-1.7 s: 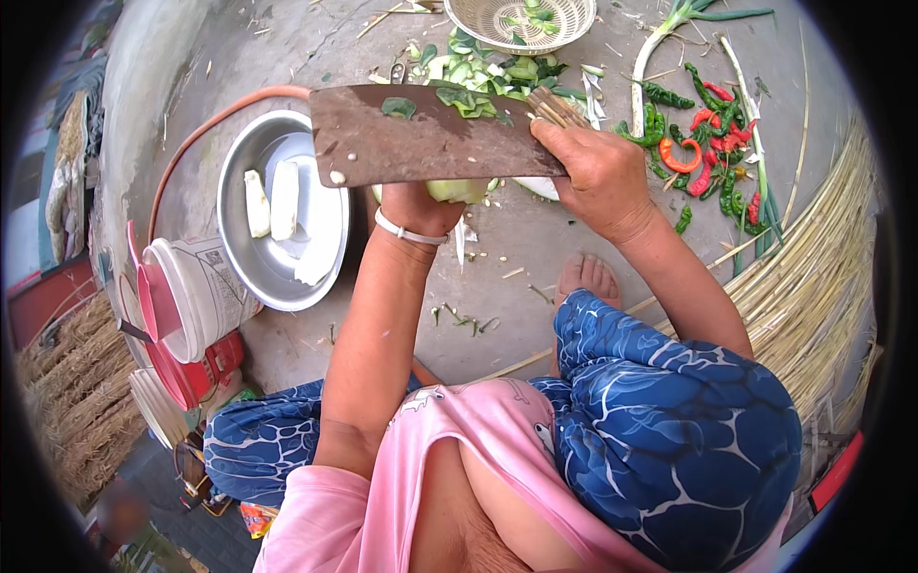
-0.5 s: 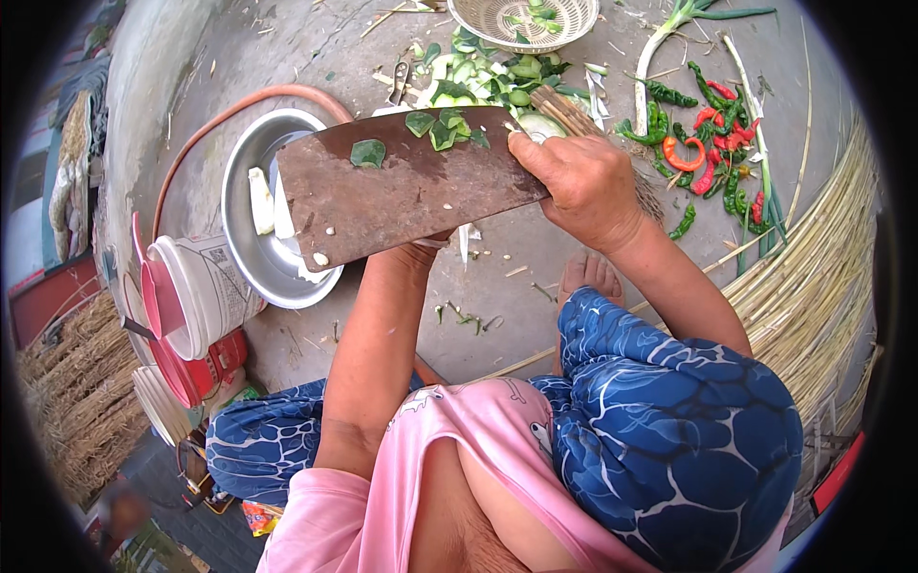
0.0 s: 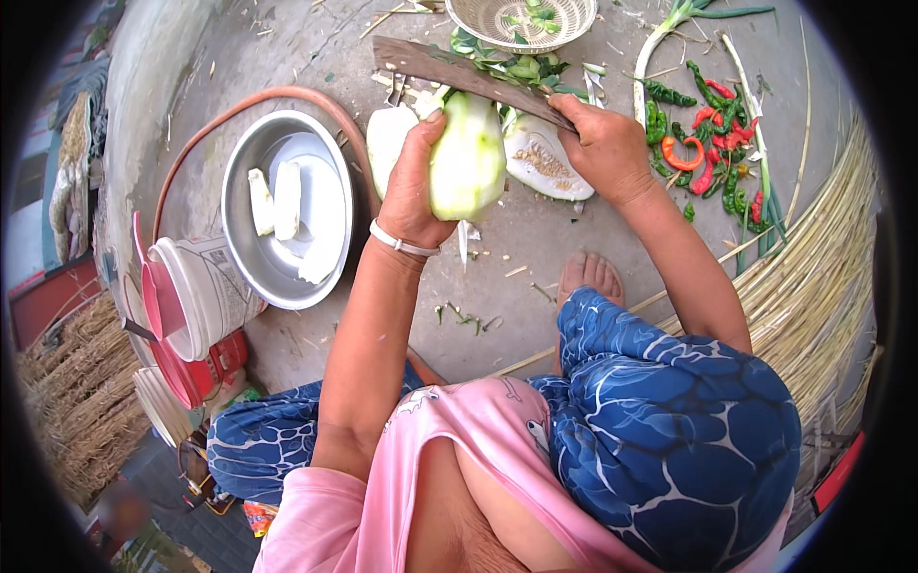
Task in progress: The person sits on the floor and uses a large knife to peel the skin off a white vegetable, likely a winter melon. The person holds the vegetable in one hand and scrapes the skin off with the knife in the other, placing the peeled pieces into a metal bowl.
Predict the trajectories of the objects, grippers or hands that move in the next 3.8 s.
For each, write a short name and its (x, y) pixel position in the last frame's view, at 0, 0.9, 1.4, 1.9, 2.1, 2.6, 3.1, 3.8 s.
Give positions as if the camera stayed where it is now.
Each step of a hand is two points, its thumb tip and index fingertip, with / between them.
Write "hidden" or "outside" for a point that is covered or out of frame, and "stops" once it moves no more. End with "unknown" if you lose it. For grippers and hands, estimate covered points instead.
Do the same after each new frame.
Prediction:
large rusty cleaver: (470, 79) (423, 188) (464, 103) (423, 170) (431, 152) (410, 197) (442, 121) (463, 88)
peeled pale gourd piece: (466, 155) (469, 167) (470, 173) (473, 214) (468, 204) (445, 100) (459, 193) (448, 159)
left hand: (434, 113)/(476, 111) (382, 140)/(415, 114) (485, 159)/(487, 126) (465, 171)/(459, 135) (456, 157)/(462, 123) (394, 137)/(428, 113) (431, 160)/(462, 126) (429, 157)/(462, 126)
right hand: (565, 133)/(551, 110) (550, 172)/(514, 148) (569, 136)/(557, 117) (540, 157)/(517, 141) (543, 146)/(525, 130) (540, 171)/(515, 152) (554, 152)/(539, 121) (543, 146)/(540, 121)

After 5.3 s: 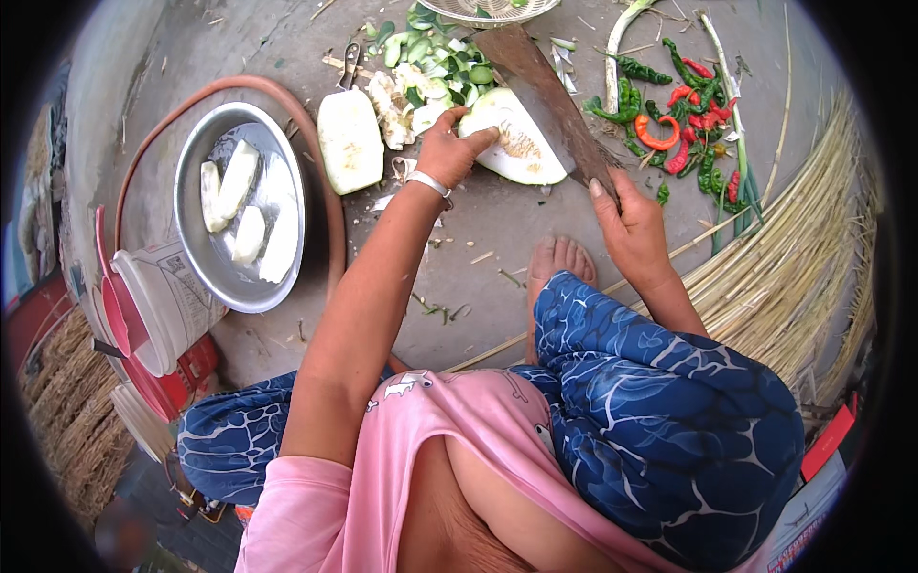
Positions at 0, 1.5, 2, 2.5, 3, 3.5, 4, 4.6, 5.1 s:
large rusty cleaver: (548, 103) (497, 156) (486, 161) (473, 147) (509, 159) (523, 170) (502, 170) (483, 141) (502, 137)
green-skinned gourd wedge: (514, 139) (506, 184) (506, 176) (511, 176) (519, 177) (530, 184) (513, 171) (507, 164) (467, 194)
left hand: (499, 135)/(464, 119) (484, 165)/(464, 162) (473, 158)/(456, 156) (490, 170)/(472, 161) (489, 159)/(471, 149) (501, 165)/(483, 154) (479, 156)/(458, 156) (480, 151)/(462, 153) (451, 170)/(454, 153)
right hand: (594, 187)/(596, 167) (575, 213)/(587, 207) (556, 203)/(571, 192) (542, 201)/(557, 195) (565, 217)/(579, 213) (572, 227)/(586, 218) (569, 228)/(583, 221) (541, 204)/(552, 192) (553, 189)/(564, 174)

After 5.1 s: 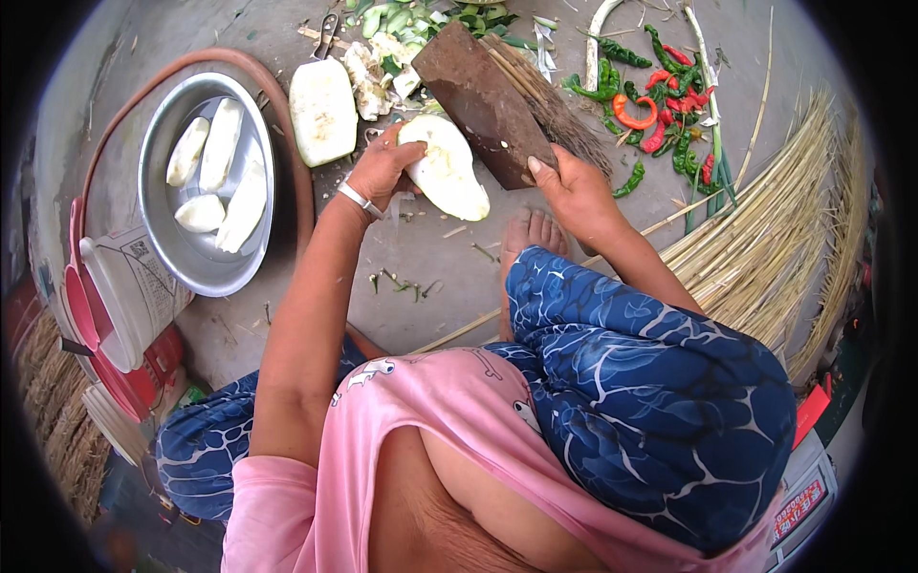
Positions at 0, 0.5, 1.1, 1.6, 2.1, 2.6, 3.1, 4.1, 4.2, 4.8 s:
large rusty cleaver: (485, 107) (485, 56) (520, 56) stops
green-skinned gourd wedge: (443, 166) (428, 147) (480, 129) (464, 106) (447, 75) (444, 83) (457, 63) (459, 54) stops
left hand: (426, 143)/(429, 128) (403, 130)/(404, 104) (461, 100)/(446, 93) (448, 54)/(463, 68) (464, 82)/(457, 87) (459, 103)/(451, 109) (467, 111)/(461, 124) (466, 125)/(471, 107) (468, 124)/(472, 107) (489, 127)/(465, 59)
right hand: (531, 163)/(541, 150) (552, 123)/(557, 93) (505, 71)/(452, 87) (496, 53)/(464, 50) (484, 21)/(439, 41) (476, 22)/(432, 48) (499, 2)/(445, 23) outside/(437, 22) outside/(436, 21) (494, 0)/(430, 18)

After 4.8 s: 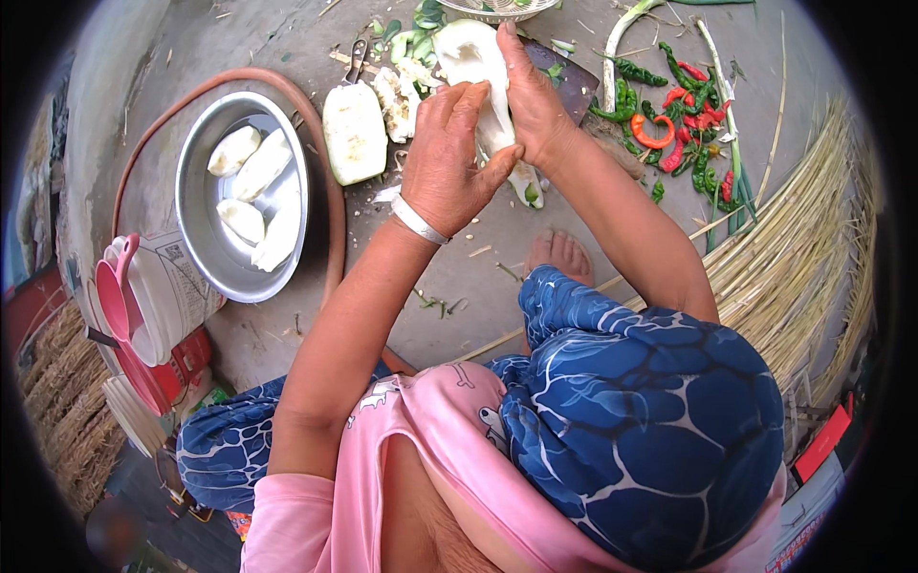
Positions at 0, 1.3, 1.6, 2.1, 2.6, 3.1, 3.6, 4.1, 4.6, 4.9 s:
large rusty cleaver: (564, 83) (564, 83) (564, 83) (564, 83) (564, 83) (518, 77) (427, 120) (388, 199) (452, 74) (371, 180)
green-skinned gourd wedge: (480, 80) (480, 118) (473, 135) (442, 127) (450, 146) (461, 139) (451, 209) (445, 99) (461, 149) (429, 91)
left hand: (510, 150)/(485, 85) (433, 104)/(417, 87) (466, 110)/(426, 94) (411, 92)/(445, 84) (404, 81)/(464, 97) (473, 120)/(483, 96) (425, 124)/(454, 106) (397, 127)/(429, 101) (464, 143)/(479, 109) (398, 114)/(441, 95)
right hand: (511, 26)/(453, 44) (508, 55)/(443, 76) (497, 68)/(439, 90) (461, 80)/(446, 75) (468, 113)/(468, 89) (570, 147)/(570, 107) (568, 172)/(560, 129) (535, 185)/(503, 156) (543, 147)/(527, 110) (520, 170)/(493, 143)

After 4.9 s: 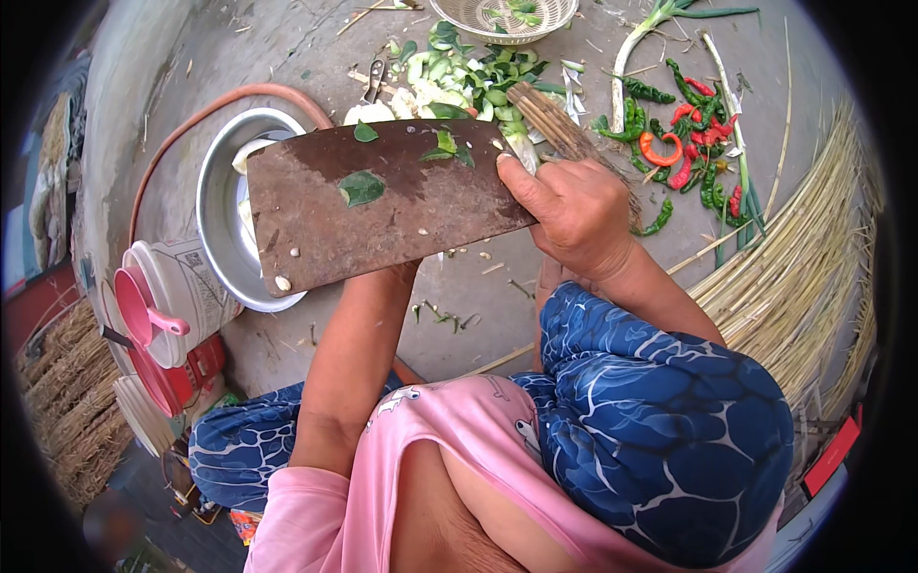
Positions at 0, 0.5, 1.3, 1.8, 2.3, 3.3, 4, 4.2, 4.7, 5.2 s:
large rusty cleaver: (390, 201) (394, 204) (398, 197) (392, 217) (416, 182) (390, 190) (416, 169) (427, 169) (442, 169) (403, 201)
left hand: (415, 134)/(457, 115) (415, 136)/(459, 118) (435, 135)/(479, 120) (422, 151)/(460, 124) (468, 165)/(469, 133) (421, 132)/(455, 110) (425, 151)/(439, 119) (406, 159)/(435, 135) (459, 184)/(462, 139) (387, 150)/(421, 126)
right hand: (532, 190)/(506, 164) (534, 198)/(506, 173) (546, 200)/(518, 171) (534, 201)/(506, 180) (547, 178)/(520, 140) (532, 181)/(507, 157) (553, 184)/(522, 147) (549, 178)/(526, 149) (565, 171)/(548, 140) (553, 184)/(527, 155)

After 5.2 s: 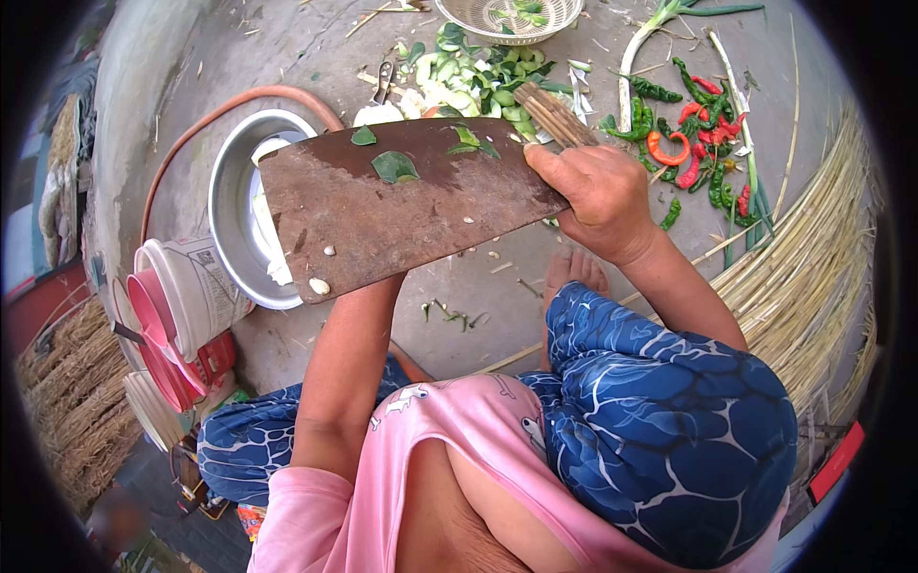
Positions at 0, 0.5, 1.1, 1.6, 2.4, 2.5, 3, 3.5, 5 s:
large rusty cleaver: (409, 201) (404, 212) (416, 167) (400, 210) (485, 103) (414, 169) (395, 203) (488, 75) (365, 185)
green-skinned gourd wedge: (448, 112) (450, 115) (456, 121) (461, 126) (460, 145) (461, 145) (468, 144) (475, 143) hidden
left hand: (396, 152)/(429, 127) (373, 150)/(421, 122) (463, 161)/(469, 132) (385, 141)/(437, 120) (484, 179)/(478, 135) (459, 156)/(464, 124) (415, 157)/(435, 132) (500, 172)/(486, 109) (417, 107)/(456, 104)
right hand: (559, 184)/(531, 155) (556, 185)/(527, 160) (560, 185)/(544, 156) (549, 198)/(523, 173) (579, 178)/(575, 147) (565, 193)/(549, 159) (548, 198)/(526, 169) (549, 163)/(550, 146) (518, 171)/(487, 131)

